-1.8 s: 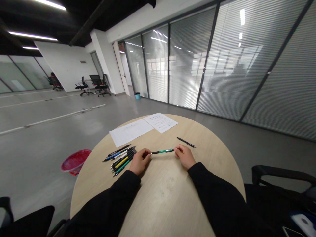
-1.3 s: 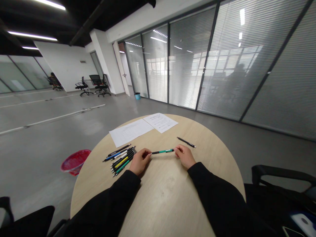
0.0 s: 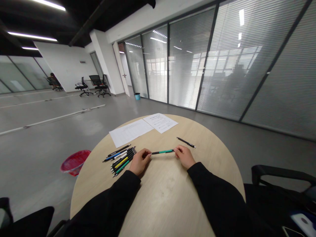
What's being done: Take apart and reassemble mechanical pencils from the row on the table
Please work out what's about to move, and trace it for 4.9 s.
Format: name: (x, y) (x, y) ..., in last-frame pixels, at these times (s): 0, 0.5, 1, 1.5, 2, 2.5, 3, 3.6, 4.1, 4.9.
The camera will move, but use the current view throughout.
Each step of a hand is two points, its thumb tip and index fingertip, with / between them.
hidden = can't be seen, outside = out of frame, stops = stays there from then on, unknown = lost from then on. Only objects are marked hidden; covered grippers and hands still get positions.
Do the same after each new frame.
right hand: (175, 149)/(176, 154) (175, 149)/(176, 154) (175, 148)/(176, 154) (173, 150)/(171, 151) (173, 152)/(171, 152) (172, 152)/(172, 152) (173, 152)/(171, 152) (174, 153)/(172, 153) stops

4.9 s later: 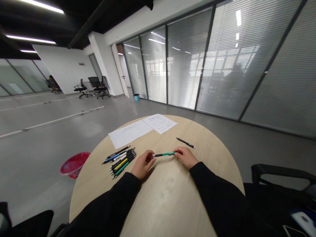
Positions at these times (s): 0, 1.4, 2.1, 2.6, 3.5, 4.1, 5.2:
green and black mechanical pencil: (165, 154) (166, 153) (169, 151) (169, 151) (167, 155) (166, 155) (177, 147)
small metal pencil tip cone: (154, 155) (154, 154) (161, 164) (166, 170) stops
right hand: (175, 154)/(172, 155) (176, 153)/(173, 153) (178, 151)/(176, 152) (178, 151)/(176, 152) (176, 154)/(174, 154) (176, 154)/(174, 154) (186, 147)/(184, 146)

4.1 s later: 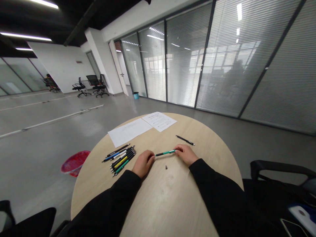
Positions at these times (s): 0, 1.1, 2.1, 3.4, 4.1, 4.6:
green and black mechanical pencil: (166, 153) (176, 145) (171, 154) stops
thin dark pencil refill: hidden (157, 151) (162, 156) (169, 159) stops
left hand: (155, 156)/(154, 159) (150, 154)/(150, 156) (155, 157)/(155, 160) (153, 159)/(153, 160) (148, 155)/(148, 158) (149, 155)/(148, 159)
right hand: (176, 152)/(173, 152) (186, 145)/(183, 144) (180, 154)/(180, 155) (178, 160)/(179, 162) (185, 149)/(185, 152) (182, 151)/(181, 154)

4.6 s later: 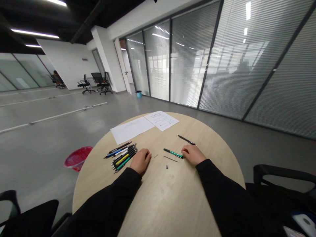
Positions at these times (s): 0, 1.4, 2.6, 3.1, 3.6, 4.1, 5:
green and black mechanical pencil: (173, 153) (172, 152) (173, 145) (175, 143) (174, 144) (173, 146) (168, 150)
thin dark pencil refill: (171, 159) (171, 159) (157, 144) (155, 144) (156, 146) (157, 148) hidden
left hand: (150, 154)/(149, 157) (163, 157)/(164, 159) (151, 148)/(152, 150) (149, 149)/(150, 152) (149, 151)/(151, 153) (148, 151)/(152, 152) (156, 152)/(157, 154)
right hand: (183, 151)/(183, 154) (180, 155)/(181, 156) (182, 148)/(178, 148) (182, 146)/(179, 146) (182, 146)/(179, 146) (182, 147)/(179, 146) (178, 149)/(174, 150)

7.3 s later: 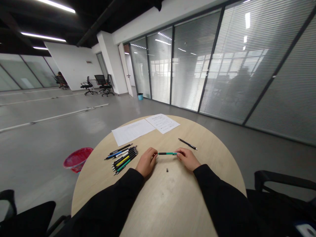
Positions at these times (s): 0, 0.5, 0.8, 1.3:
left hand: (157, 154)/(158, 157) (157, 155)/(158, 154) (157, 159)/(156, 159) (157, 159)/(155, 163)

